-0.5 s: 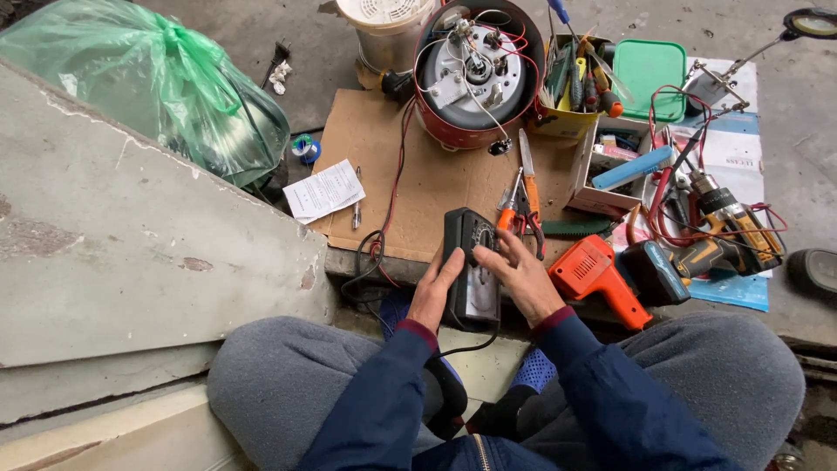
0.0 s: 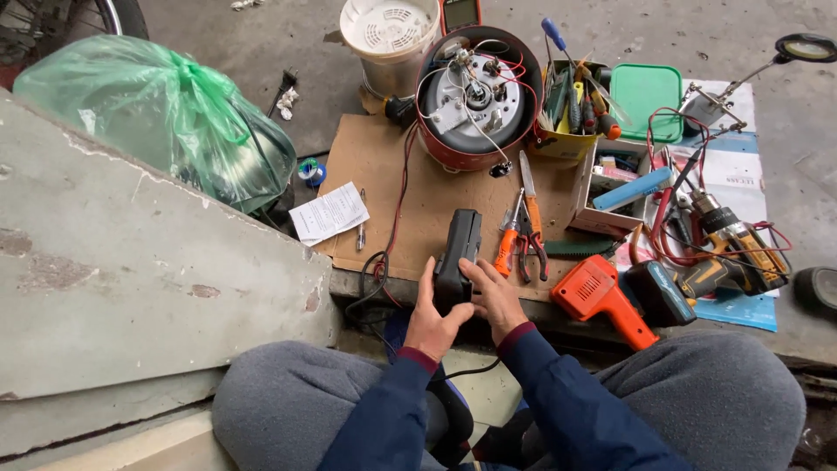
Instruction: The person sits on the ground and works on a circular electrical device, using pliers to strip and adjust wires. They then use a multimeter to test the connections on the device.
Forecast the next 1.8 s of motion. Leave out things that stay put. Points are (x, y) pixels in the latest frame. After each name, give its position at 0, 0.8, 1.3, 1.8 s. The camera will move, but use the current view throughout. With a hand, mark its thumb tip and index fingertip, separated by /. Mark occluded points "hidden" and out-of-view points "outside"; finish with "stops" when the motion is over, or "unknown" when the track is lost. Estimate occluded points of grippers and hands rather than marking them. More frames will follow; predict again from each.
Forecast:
black analog multimeter with cord: (466, 259) (465, 258) (480, 261) (476, 242)
black plastic multimeter cover: (450, 256) (451, 255) (426, 246) (369, 179)
left hand: (476, 305)/(432, 256) (459, 302)/(435, 253) (413, 267)/(390, 245) (360, 201)/(348, 197)
right hand: (461, 260)/(482, 261) (465, 256)/(479, 261) (499, 256)/(485, 265) (523, 243)/(476, 236)

